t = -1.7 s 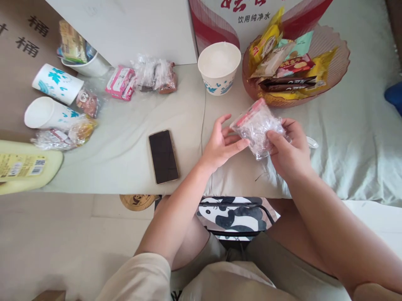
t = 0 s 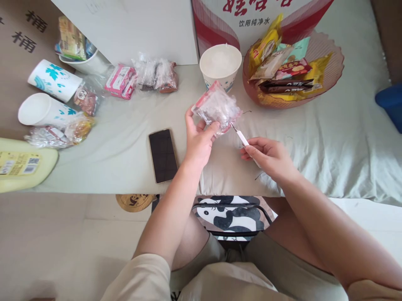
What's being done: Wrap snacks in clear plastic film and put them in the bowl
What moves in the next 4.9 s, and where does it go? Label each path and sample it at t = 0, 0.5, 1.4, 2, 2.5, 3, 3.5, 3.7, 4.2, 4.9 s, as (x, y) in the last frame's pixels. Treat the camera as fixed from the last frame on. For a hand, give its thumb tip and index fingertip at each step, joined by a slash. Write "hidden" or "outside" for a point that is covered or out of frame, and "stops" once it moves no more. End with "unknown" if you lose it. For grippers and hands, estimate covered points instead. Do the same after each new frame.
red-edged dark snack packet: (215, 109) (243, 139) (241, 133) (241, 133) (239, 132) (239, 133) (250, 133) (253, 131) (315, 71) (261, 68)
clear plastic film: (217, 110) (245, 139) (241, 132) (236, 134) (232, 147) (236, 152) (237, 147) (238, 145) (238, 156) (234, 152)
white utility knife: (244, 140) (276, 127) (281, 134) stops
left hand: (218, 119)/(201, 101) (240, 144)/(232, 127) (201, 125)/(195, 111) (204, 130)/(203, 128) (192, 118)/(192, 120) (216, 143)/(214, 142) (228, 150)/(220, 140) (221, 143)/(217, 132) (206, 139)/(204, 125) (211, 138)/(211, 126)
right hand: (241, 146)/(242, 148) (276, 133)/(275, 122) (292, 133)/(288, 123) (271, 155)/(272, 159) (264, 147)/(259, 142) (253, 149)/(252, 144) (247, 147)/(248, 123) (252, 141)/(250, 122) (317, 75)/(306, 84) (250, 59)/(266, 60)

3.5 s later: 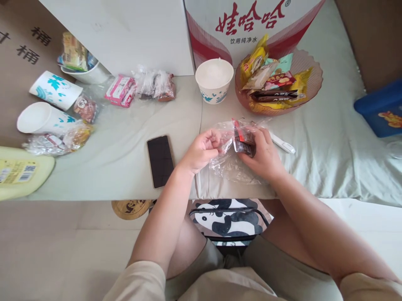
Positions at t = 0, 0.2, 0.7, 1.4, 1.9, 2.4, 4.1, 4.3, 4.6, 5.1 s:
red-edged dark snack packet: (244, 139) (247, 137) (297, 85) (252, 80) (243, 83) stops
clear plastic film: (231, 152) (233, 150) (233, 161) (229, 157) (224, 161) (222, 150) (245, 148) (248, 147) (248, 144) (244, 146)
left hand: (223, 155)/(215, 146) (217, 149)/(213, 138) (202, 145)/(200, 132) (207, 143)/(207, 133) (204, 138)/(203, 134) (191, 133)/(188, 120) (216, 157)/(211, 147) (209, 147)/(205, 146) (207, 155)/(214, 154) (202, 146)/(203, 143)
right hand: (242, 151)/(242, 130) (246, 146)/(243, 128) (298, 88)/(291, 95) (242, 72)/(256, 73) (240, 159)/(235, 153) (237, 182)/(232, 169) (288, 143)/(267, 152) (293, 138)/(278, 151) (295, 136)/(288, 150) (287, 137)/(282, 153)

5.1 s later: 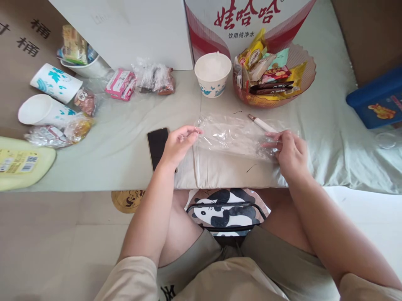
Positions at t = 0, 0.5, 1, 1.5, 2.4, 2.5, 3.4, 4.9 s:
clear plastic film: (240, 136) (237, 142) (233, 142) (237, 148) (246, 181) (244, 178) (245, 151) (249, 154)
left hand: (200, 135)/(201, 134) (196, 136)/(196, 134) (193, 142)/(197, 131) (198, 135)/(202, 122) (223, 153)/(222, 141) (227, 156)/(226, 144) (235, 144)/(229, 135) (223, 136)/(224, 139)
right hand: (280, 127)/(276, 143) (278, 137)/(280, 130) (274, 140)/(279, 125) (270, 152)/(269, 131) (252, 152)/(249, 143) (247, 159)/(242, 143) (254, 145)/(257, 143) (262, 147)/(259, 158)

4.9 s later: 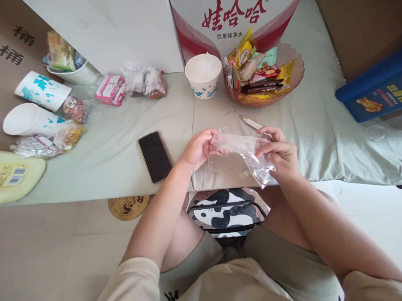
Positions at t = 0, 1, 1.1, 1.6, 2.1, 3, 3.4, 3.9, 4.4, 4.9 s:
clear plastic film: (244, 154) (241, 147) (239, 147) (231, 144) (233, 139) (234, 136) (234, 135) (232, 141) (236, 135) (235, 136)
left hand: (216, 137)/(217, 140) (223, 146)/(219, 136) (224, 147)/(218, 143) (218, 132)/(216, 132) (216, 144)/(216, 136) (207, 131)/(198, 126) (236, 150)/(231, 137) (234, 148)/(228, 139) (230, 140)/(224, 143) (234, 146)/(218, 151)
right hand: (256, 146)/(254, 157) (251, 144)/(266, 121) (256, 141)/(263, 122) (240, 147)/(242, 142) (244, 140)/(242, 139) unknown

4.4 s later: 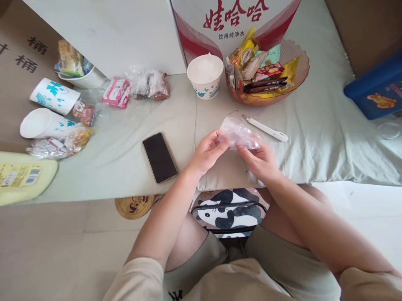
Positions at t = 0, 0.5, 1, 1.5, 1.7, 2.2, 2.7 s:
clear plastic film: (239, 135) (238, 135) (237, 138) (237, 144) (237, 150) (248, 146) (237, 142)
left hand: (232, 140)/(226, 143) (237, 146)/(220, 151) (234, 146)/(219, 142) (235, 148)/(224, 138) (238, 153)/(230, 142) (245, 154)/(238, 137) (235, 143)/(228, 142)
right hand: (236, 145)/(235, 148) (236, 142)/(236, 151) (239, 140)/(250, 130) (237, 142)/(242, 133) (235, 149)/(240, 134) (253, 139)/(257, 132) (252, 144)/(250, 145)

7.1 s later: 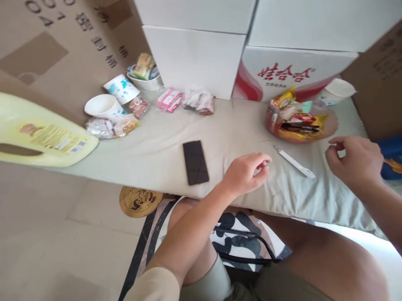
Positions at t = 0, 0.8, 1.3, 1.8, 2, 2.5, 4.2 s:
white paper cup with blue pattern: (106, 108) (103, 111) (145, 95) (245, 112) (251, 108) stops
reddish-brown snack in clear film: (205, 103) (205, 103) (205, 103) (205, 103) (205, 103) (215, 107) (272, 158)
right hand: (322, 146)/(320, 146) (110, 127)/(120, 126) (159, 108)/(151, 111) (241, 119)/(239, 122) (211, 123)/(206, 110) (218, 124)/(211, 115) (317, 111)/(320, 101)

